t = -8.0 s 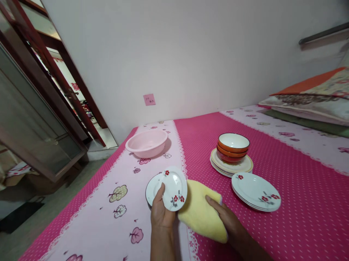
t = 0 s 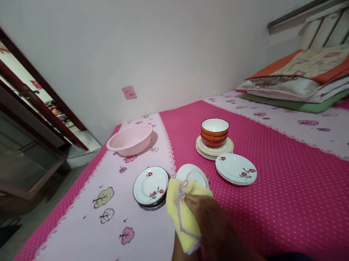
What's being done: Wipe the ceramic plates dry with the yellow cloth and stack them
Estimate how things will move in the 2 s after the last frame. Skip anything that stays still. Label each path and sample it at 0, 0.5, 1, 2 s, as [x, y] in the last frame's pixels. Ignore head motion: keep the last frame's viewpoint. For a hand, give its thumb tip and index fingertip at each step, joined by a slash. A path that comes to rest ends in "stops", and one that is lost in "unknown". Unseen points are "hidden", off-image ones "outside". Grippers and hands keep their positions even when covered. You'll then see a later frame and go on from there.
yellow cloth: [185, 210] [200, 180] [209, 180] [228, 180]
white plate with red flowers: hidden [193, 193] [187, 187] [203, 179]
right hand: [197, 213]/[186, 200] [202, 197]/[194, 177] unknown

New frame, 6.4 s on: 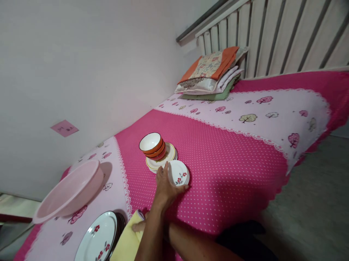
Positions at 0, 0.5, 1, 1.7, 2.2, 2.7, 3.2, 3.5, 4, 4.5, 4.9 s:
yellow cloth: hidden hidden [145, 255] [141, 258] [140, 257] [137, 256] [137, 232] [136, 217] [136, 188] [124, 196] [106, 225]
white plate with red flowers: [177, 174] [176, 176] [174, 180] stops
white plate with red flowers: [97, 240] [97, 240] [97, 240] [101, 247] [98, 249] [87, 224] [115, 227] [108, 233] [110, 233] [127, 224] [130, 229]
left hand: [187, 187]/[166, 162] [185, 186]/[164, 165] [118, 254]/[121, 248] [85, 254]/[84, 248] [81, 254]/[75, 260] [76, 239]/[78, 232] [84, 242]/[99, 219] [74, 252]/[94, 221] [82, 248]/[91, 228] [104, 229]/[114, 211] [115, 230]/[113, 220]

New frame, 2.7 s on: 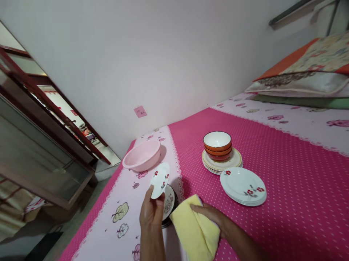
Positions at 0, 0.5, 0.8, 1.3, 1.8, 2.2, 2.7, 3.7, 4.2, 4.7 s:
yellow cloth: [195, 228] [204, 210] [210, 197] [221, 173] [202, 174] [182, 189] [179, 196] [174, 212] [197, 189] [186, 201]
white plate with red flowers: [160, 181] [177, 194] [173, 195] [173, 197] [189, 198] [189, 203] [182, 200] [182, 201] [182, 202] hidden
left hand: [154, 186]/[155, 183] [158, 192]/[168, 182] [153, 194]/[164, 181] [156, 195]/[162, 185] [171, 191]/[181, 182] [177, 196]/[179, 188] [168, 190]/[180, 184] unknown

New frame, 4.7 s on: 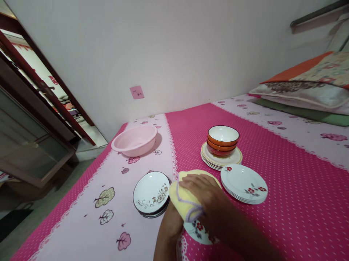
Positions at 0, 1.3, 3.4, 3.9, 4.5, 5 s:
yellow cloth: [188, 194] [189, 189] [188, 185] [189, 198] [198, 194] [187, 195]
white plate with red flowers: hidden [170, 178] [185, 205] [171, 191] [180, 195] [172, 194]
right hand: [192, 207]/[178, 188] [198, 186]/[192, 176] [199, 192]/[189, 183] [190, 195]/[186, 190] [199, 179]/[200, 176] [188, 208]/[178, 199]

